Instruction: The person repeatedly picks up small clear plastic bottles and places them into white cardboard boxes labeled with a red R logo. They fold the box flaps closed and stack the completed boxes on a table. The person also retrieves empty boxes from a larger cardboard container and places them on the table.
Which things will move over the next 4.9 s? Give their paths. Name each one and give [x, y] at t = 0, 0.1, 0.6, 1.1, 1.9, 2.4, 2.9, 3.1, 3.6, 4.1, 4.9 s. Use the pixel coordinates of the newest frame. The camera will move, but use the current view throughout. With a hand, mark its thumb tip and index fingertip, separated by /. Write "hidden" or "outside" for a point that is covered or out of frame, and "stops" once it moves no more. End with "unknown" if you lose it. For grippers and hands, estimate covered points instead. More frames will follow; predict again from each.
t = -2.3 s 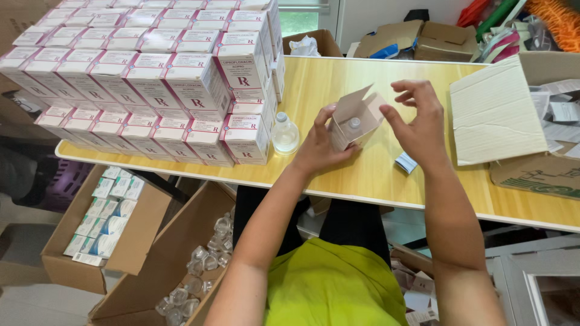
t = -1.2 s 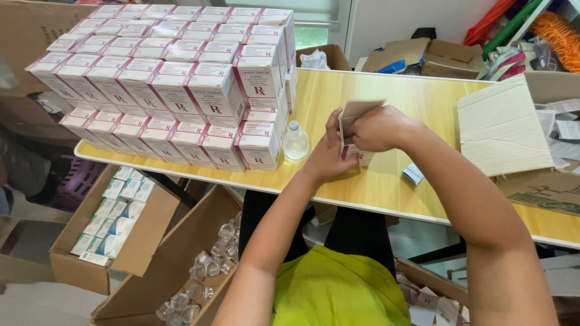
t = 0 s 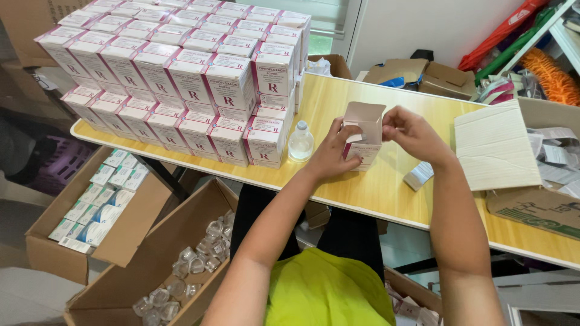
white medicine box with red R logo: [362, 138] [364, 139] [367, 139] [365, 143] [364, 146] [368, 131] [273, 100] [268, 98] [266, 96] stops
small clear plastic bottle: [301, 142] [301, 142] [301, 142] [301, 142] [301, 142] [301, 142] [301, 142] [301, 142] [301, 142] [301, 142] [359, 146]
white paper label strip: [418, 176] [418, 176] [418, 176] [418, 176] [418, 176] [418, 176] [418, 176] [418, 176] [418, 176] [418, 176] [381, 159]
left hand: [359, 160]/[359, 131] [360, 160]/[361, 129] [363, 160]/[360, 124] [361, 161]/[348, 121] [364, 160]/[351, 124] [366, 150]/[352, 118] [241, 104]/[233, 78] [275, 147]/[227, 95] [283, 144]/[243, 109] [309, 167]/[269, 131] [360, 163]/[363, 122]
right hand: [384, 130]/[384, 125] [387, 127]/[387, 119] [380, 122]/[385, 114] [384, 124]/[381, 119] [372, 144]/[372, 137] [376, 143]/[377, 125] [280, 102]/[284, 80] [273, 101]/[277, 80] [275, 106]/[275, 78] [330, 122]/[329, 85] [397, 181]/[386, 178]

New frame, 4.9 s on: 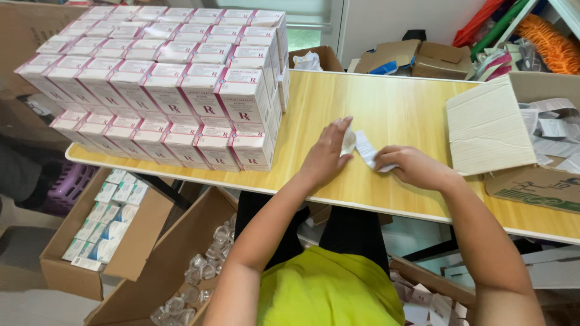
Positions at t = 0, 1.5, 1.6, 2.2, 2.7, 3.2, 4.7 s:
small clear plastic bottle: [346, 141] [344, 142] [345, 141] [558, 244] stops
left hand: [350, 158]/[348, 117] [352, 161]/[335, 118] [352, 160]/[333, 116] [382, 197]/[387, 160] [379, 182]/[387, 168] [378, 197]/[379, 189] outside
right hand: [389, 172]/[378, 171] [525, 82]/[533, 77] [528, 102]/[540, 83] [413, 184]/[412, 173] [412, 209]/[411, 200] [428, 223]/[429, 219] outside

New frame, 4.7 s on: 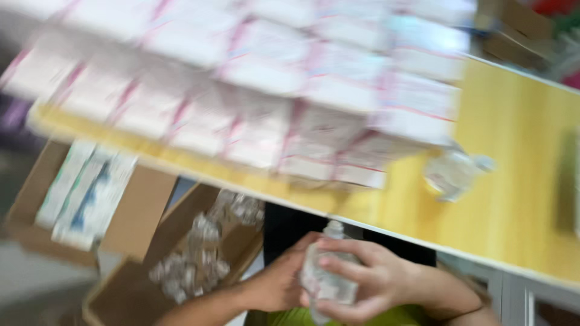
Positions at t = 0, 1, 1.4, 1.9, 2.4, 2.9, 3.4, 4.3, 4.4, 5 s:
white paper label strip: hidden [448, 36] [423, 5] [441, 146] [412, 132] hidden hidden hidden hidden hidden
small clear plastic bottle: [330, 272] [288, 67] stops
bunch of flattened white and pink boxes: hidden hidden hidden [429, 147] [440, 159] [421, 114] [425, 112] [426, 136] [426, 134] [410, 114]
left hand: [319, 304]/[335, 262] [429, 47]/[439, 8] [397, 29]/[395, 27] [445, 143]/[433, 144] [415, 141]/[415, 143] [418, 121]/[410, 120] [420, 122]/[411, 121] [419, 141]/[411, 139] [416, 143]/[408, 141] [409, 122]/[403, 123]
right hand: [327, 288]/[332, 303] [506, 132]/[530, 112] [543, 152]/[548, 148] [425, 154]/[460, 145] [435, 171]/[454, 164] [444, 191]/[452, 182] [414, 158]/[439, 162] [432, 187]/[434, 184] [440, 199]/[440, 196] [479, 190]/[477, 187]

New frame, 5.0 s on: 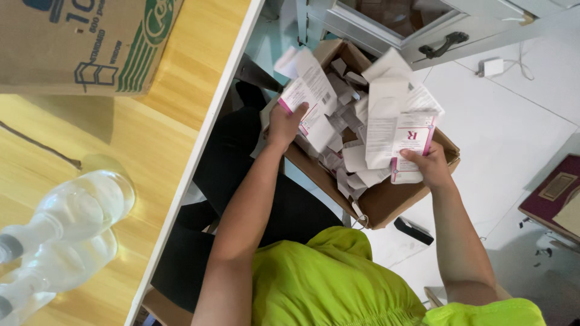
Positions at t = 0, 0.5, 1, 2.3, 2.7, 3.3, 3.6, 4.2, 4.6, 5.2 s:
bunch of flattened white and pink boxes: [306, 98] [340, 110] [320, 105] [356, 129] [337, 116] [324, 110] [293, 93] [291, 92] stops
left hand: [309, 107]/[306, 105] [335, 120]/[334, 112] [318, 116]/[315, 106] [336, 127]/[339, 119] [328, 125]/[325, 121] [312, 109]/[313, 104] [292, 98]/[288, 97] stops
right hand: [403, 152]/[402, 146] [355, 161]/[357, 155] [423, 155]/[410, 138] [405, 110]/[402, 116] [367, 100]/[373, 100] [385, 94]/[380, 102] [386, 145]/[387, 142] [349, 128]/[349, 119] [326, 149]/[324, 144] [369, 145]/[364, 132]

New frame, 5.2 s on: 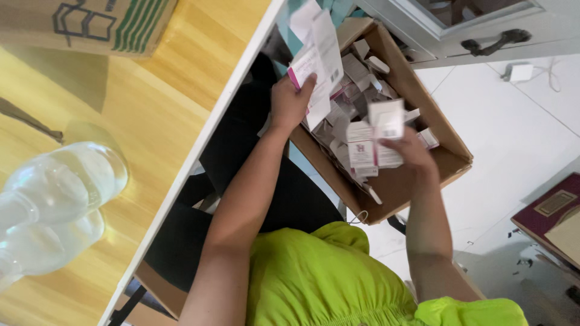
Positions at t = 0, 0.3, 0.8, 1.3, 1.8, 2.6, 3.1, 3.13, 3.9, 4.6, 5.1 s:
bunch of flattened white and pink boxes: [316, 65] [357, 93] [347, 76] [373, 115] [331, 73] [351, 86] [350, 79] [351, 79] [336, 71] [369, 105] [355, 79]
left hand: [314, 76]/[310, 73] [353, 114]/[343, 106] [335, 93]/[329, 84] [370, 128]/[364, 112] [329, 84]/[322, 77] [343, 94]/[337, 80] [348, 87]/[339, 79] [345, 85]/[338, 77] [329, 78]/[323, 67] [361, 118]/[353, 102] [347, 86]/[340, 74]
right hand: [379, 141]/[377, 127] [354, 113]/[365, 86] [404, 129]/[410, 128] [383, 98]/[395, 69] [393, 105]/[393, 88] [378, 82]/[390, 67] [366, 88]/[379, 73] [366, 90]/[376, 77] [356, 145]/[359, 142] [396, 134]/[406, 136] [414, 86]/[414, 83]

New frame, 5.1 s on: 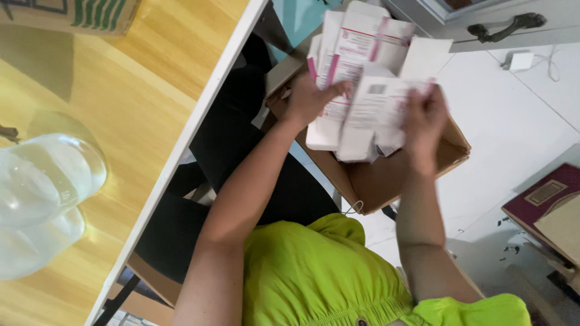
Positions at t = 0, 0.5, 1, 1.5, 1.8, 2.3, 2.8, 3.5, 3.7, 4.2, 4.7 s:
bunch of flattened white and pink boxes: [355, 80] [311, 62] [319, 62] [330, 72] [319, 68] [324, 71] [367, 131] [325, 281] outside hidden outside
left hand: [347, 88]/[340, 74] [313, 67]/[302, 58] [317, 71]/[307, 54] [332, 82]/[318, 67] [318, 75]/[306, 62] [320, 81]/[309, 64] [346, 122]/[342, 98] [288, 290]/[293, 245] outside unknown
right hand: [414, 92]/[414, 88] [300, 133]/[297, 120] [367, 145]/[356, 144] [354, 106]/[352, 90] [362, 88]/[367, 71] [402, 91]/[396, 80] [450, 169]/[472, 151] [344, 294]/[461, 245] outside unknown

